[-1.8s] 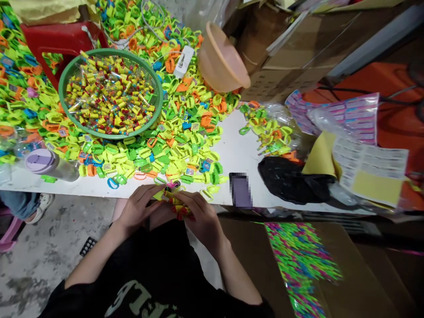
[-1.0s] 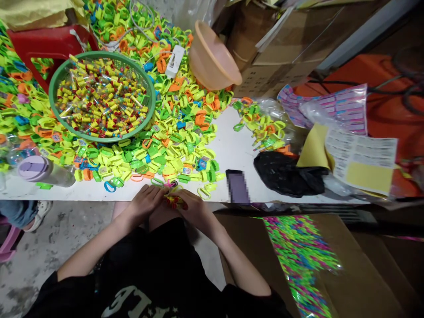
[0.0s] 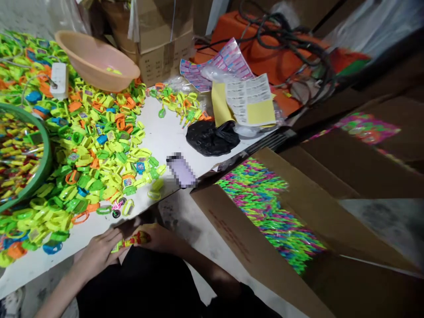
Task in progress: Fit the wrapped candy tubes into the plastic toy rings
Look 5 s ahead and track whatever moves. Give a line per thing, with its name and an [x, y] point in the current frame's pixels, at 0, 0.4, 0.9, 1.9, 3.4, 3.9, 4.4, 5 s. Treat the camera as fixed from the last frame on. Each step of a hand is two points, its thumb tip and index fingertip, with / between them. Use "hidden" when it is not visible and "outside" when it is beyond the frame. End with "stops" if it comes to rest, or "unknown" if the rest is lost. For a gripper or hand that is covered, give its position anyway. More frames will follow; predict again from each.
bunch of wrapped candy tubes: [140, 238] [152, 231] [154, 219] [190, 191] [184, 188] [147, 206] [145, 210] [115, 249]
yellow plastic toy ring: [119, 246] [136, 235] [136, 230] hidden hidden hidden hidden hidden
yellow plastic toy ring: [127, 208] [127, 208] [127, 208] [128, 207] [110, 217] [124, 210] [124, 216] [112, 225]
left hand: [125, 247]/[123, 245] [139, 232]/[141, 232] [140, 229]/[139, 221] [130, 210]/[125, 204] [114, 220]/[112, 210] [131, 206]/[128, 200] [130, 214]/[128, 206] [108, 238]/[108, 220]
right hand: [136, 247]/[132, 240] [150, 237]/[146, 231] [156, 225]/[153, 221] [190, 193]/[188, 182] [181, 191]/[180, 184] [143, 210]/[141, 202] [137, 211]/[135, 207] [118, 244]/[100, 239]

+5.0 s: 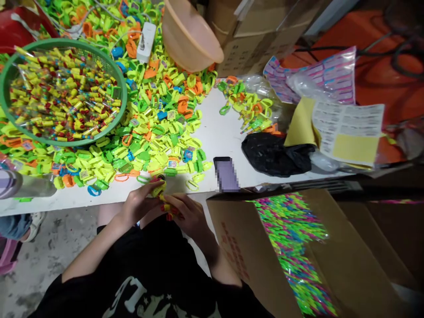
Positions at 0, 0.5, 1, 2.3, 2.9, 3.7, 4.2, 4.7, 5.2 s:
yellow plastic toy ring: [158, 190] [150, 203] [144, 205] [148, 206] [148, 210] [150, 212] [147, 209] [149, 202] [148, 207]
left hand: [161, 199]/[162, 184] [144, 200]/[142, 196] [138, 204]/[145, 198] [143, 207]/[145, 195] [140, 204]/[144, 198] [146, 213]/[150, 205] [145, 213]/[151, 195] [138, 201]/[143, 192] [140, 204]/[146, 201]
right hand: [171, 208]/[161, 196] [162, 207]/[162, 199] [154, 210]/[155, 208] [157, 210]/[157, 209] [157, 212]/[157, 213] [156, 214]/[154, 211] [152, 213]/[149, 210] [151, 215]/[153, 216] [151, 216]/[153, 212]

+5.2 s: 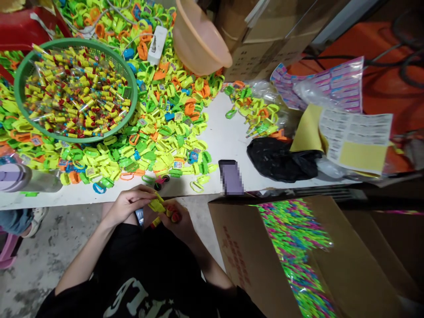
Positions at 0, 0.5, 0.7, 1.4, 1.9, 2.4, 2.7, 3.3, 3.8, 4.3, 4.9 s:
bunch of wrapped candy tubes: [173, 214] [180, 210] [175, 213] [171, 217] [171, 214] [164, 202] [159, 198] [155, 196] [163, 192] [158, 207] [156, 214]
yellow plastic toy ring: [156, 205] [161, 203] [162, 201] [159, 202] [155, 218] [148, 204] [143, 203] [141, 203] [132, 199] [135, 202] [137, 206]
left hand: [150, 201]/[155, 199] [154, 209]/[160, 201] [155, 210]/[164, 201] [157, 216]/[163, 207] [153, 224]/[163, 219] [143, 213]/[151, 210] [137, 214]/[145, 212] [136, 210]/[142, 207] [138, 201]/[132, 194] [140, 200]/[142, 193] [144, 203]/[142, 195]
right hand: [158, 214]/[160, 210] [167, 209]/[166, 206] [168, 212]/[165, 208] [165, 216]/[161, 213] [162, 219]/[164, 218] [153, 209]/[156, 206] [146, 207]/[150, 204] [143, 204]/[146, 199] [151, 195]/[156, 193] [147, 206]/[144, 200] [150, 214]/[142, 204]

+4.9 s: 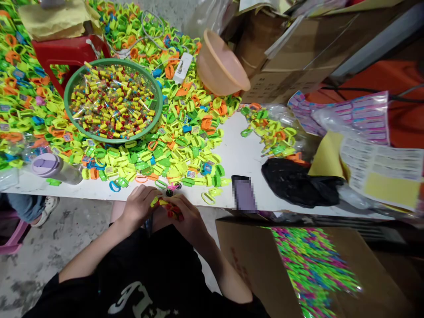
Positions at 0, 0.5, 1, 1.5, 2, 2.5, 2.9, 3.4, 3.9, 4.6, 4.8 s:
bunch of wrapped candy tubes: [174, 211] [174, 205] [179, 199] [193, 200] [185, 211] [190, 208] [208, 208] [207, 215] [207, 217] [204, 213] [204, 212]
yellow plastic toy ring: [156, 202] [164, 201] [174, 198] [183, 194] [179, 205] [181, 202] [184, 200] [183, 199] [186, 198] [182, 201] [183, 203]
left hand: [162, 200]/[161, 194] [164, 201]/[168, 196] [174, 202]/[186, 187] [185, 200]/[193, 185] [184, 205]/[188, 189] [184, 205]/[184, 199] [186, 207]/[185, 195] [185, 208]/[187, 194] [186, 206]/[190, 193] [183, 206]/[188, 197] [184, 207]/[187, 200]
right hand: [168, 211]/[162, 200] [168, 207]/[166, 200] [173, 203]/[176, 195] [187, 200]/[188, 194] [182, 220]/[179, 206] [182, 214]/[181, 206] [199, 204]/[200, 200] [196, 210]/[199, 204] [199, 213]/[199, 203] [198, 212]/[195, 203] [196, 210]/[194, 202]

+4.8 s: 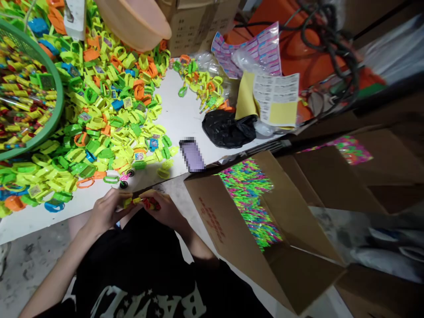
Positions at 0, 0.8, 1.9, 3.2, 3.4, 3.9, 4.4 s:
bunch of wrapped candy tubes: [150, 204] [144, 198] [180, 165] [133, 193] [135, 199] [134, 202] [129, 208]
green plastic toy ring: [111, 178] [111, 178] [112, 178] [106, 194] [106, 201] [100, 206] [104, 211]
left hand: [131, 207]/[132, 198] [126, 212]/[125, 197] [111, 184]/[113, 171] [115, 196]/[106, 192] [117, 202]/[108, 195] [110, 204]/[104, 200] [111, 211]/[111, 200]
right hand: [142, 206]/[138, 199] [138, 202]/[134, 196] [180, 168]/[186, 154] [127, 198]/[123, 190] [125, 203]/[123, 195] [127, 206]/[121, 194] [122, 213]/[111, 201]

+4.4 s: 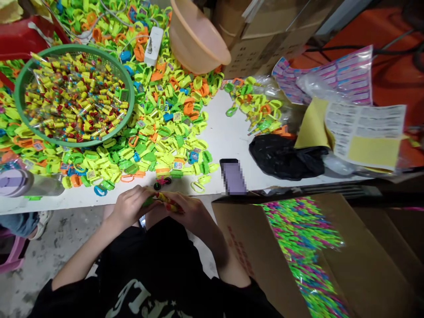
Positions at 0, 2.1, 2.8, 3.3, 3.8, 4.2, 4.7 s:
bunch of wrapped candy tubes: [172, 205] hidden [287, 188] [151, 212] [156, 204] [160, 197] [157, 200]
yellow plastic toy ring with sticker: hidden hidden hidden hidden [107, 152] [140, 191] [145, 195]

